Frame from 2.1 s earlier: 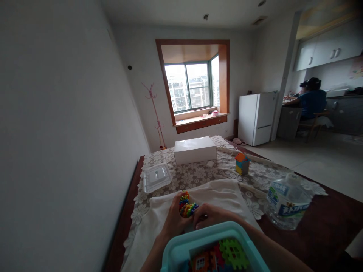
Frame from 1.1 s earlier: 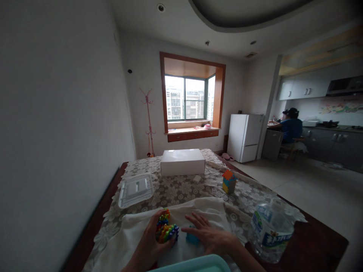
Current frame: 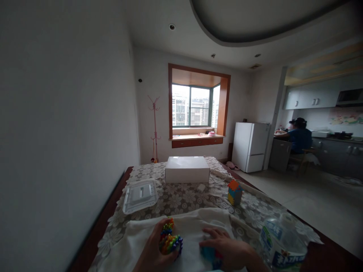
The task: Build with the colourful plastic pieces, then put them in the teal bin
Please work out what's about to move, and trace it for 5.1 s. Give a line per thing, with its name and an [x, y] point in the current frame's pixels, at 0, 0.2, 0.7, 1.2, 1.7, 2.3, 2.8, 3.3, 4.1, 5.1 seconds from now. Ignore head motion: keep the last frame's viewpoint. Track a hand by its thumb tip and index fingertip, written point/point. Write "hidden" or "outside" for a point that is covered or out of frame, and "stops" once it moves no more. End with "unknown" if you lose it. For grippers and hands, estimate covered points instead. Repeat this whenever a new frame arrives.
stack of colourful plastic pieces: [170, 238] [169, 237] [170, 237] [170, 238] [170, 237] [171, 239] [172, 239] [172, 238] [170, 236] outside
small bunch of blue plastic pieces: [209, 253] [208, 247] [196, 245] [199, 252] [198, 254] [206, 235] [205, 238] [201, 232] hidden hidden
left hand: [171, 251]/[171, 222] [170, 252]/[170, 221] [172, 250]/[171, 221] [172, 249]/[171, 221] [173, 251]/[171, 221] [175, 252]/[173, 221] [176, 252]/[173, 222] [176, 252]/[173, 222] [177, 249]/[168, 218] outside/[207, 254]
right hand: outside/[199, 249] outside/[199, 242] [198, 252]/[186, 237] outside/[187, 253] [197, 271]/[187, 254] [203, 240]/[204, 235] [209, 247]/[204, 237] [200, 243]/[203, 232] [204, 224]/[200, 234] [195, 238]/[195, 243]

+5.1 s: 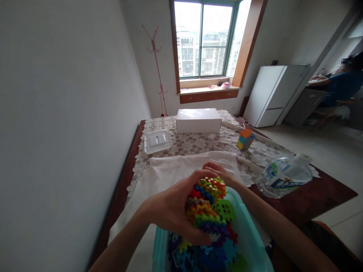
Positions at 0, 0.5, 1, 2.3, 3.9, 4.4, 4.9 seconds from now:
teal plastic bin: [213, 236] [213, 236] [213, 236] [194, 208] [195, 191] [194, 179] [200, 183]
stack of colourful plastic pieces: [205, 204] [194, 230] hidden hidden hidden hidden hidden
red plastic window piece: [173, 190] [173, 190] [173, 190] [212, 188] hidden hidden hidden
left hand: [208, 248]/[216, 176] [203, 260]/[215, 197] [198, 207]/[205, 207] [193, 182]/[190, 188] [181, 166]/[182, 172] unknown
right hand: [204, 168]/[203, 171] [204, 168]/[203, 172] [196, 195]/[187, 183] [221, 169]/[215, 183] [222, 177]/[218, 175] [213, 155]/[209, 161] [210, 158]/[210, 165]

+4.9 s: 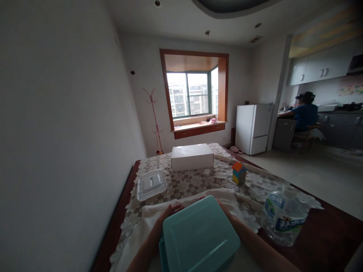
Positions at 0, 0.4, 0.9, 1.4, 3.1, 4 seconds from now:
teal plastic bin: [199, 236] [199, 234] [198, 228] [196, 223] [196, 217] [199, 209]

